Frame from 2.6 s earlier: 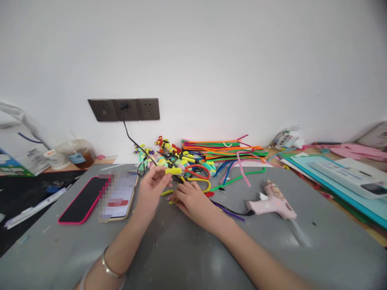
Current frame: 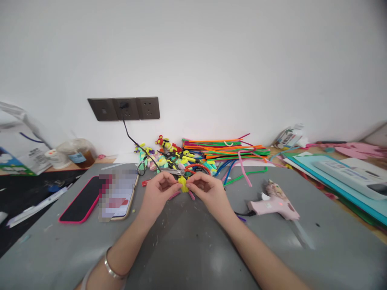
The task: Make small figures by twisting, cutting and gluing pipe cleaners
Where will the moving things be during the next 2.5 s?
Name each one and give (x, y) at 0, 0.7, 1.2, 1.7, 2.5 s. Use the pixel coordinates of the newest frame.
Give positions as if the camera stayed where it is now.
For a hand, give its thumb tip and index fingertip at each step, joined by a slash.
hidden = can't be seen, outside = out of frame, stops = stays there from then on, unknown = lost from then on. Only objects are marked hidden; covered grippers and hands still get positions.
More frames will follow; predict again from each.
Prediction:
left hand: (184, 184)/(174, 185) (183, 185)/(175, 186) (183, 185)/(176, 181) (184, 186)/(181, 178) (181, 182)/(178, 177)
right hand: (185, 184)/(187, 185) (188, 183)/(188, 187) (190, 183)/(188, 187) (190, 184)/(199, 186) (187, 185)/(188, 181)

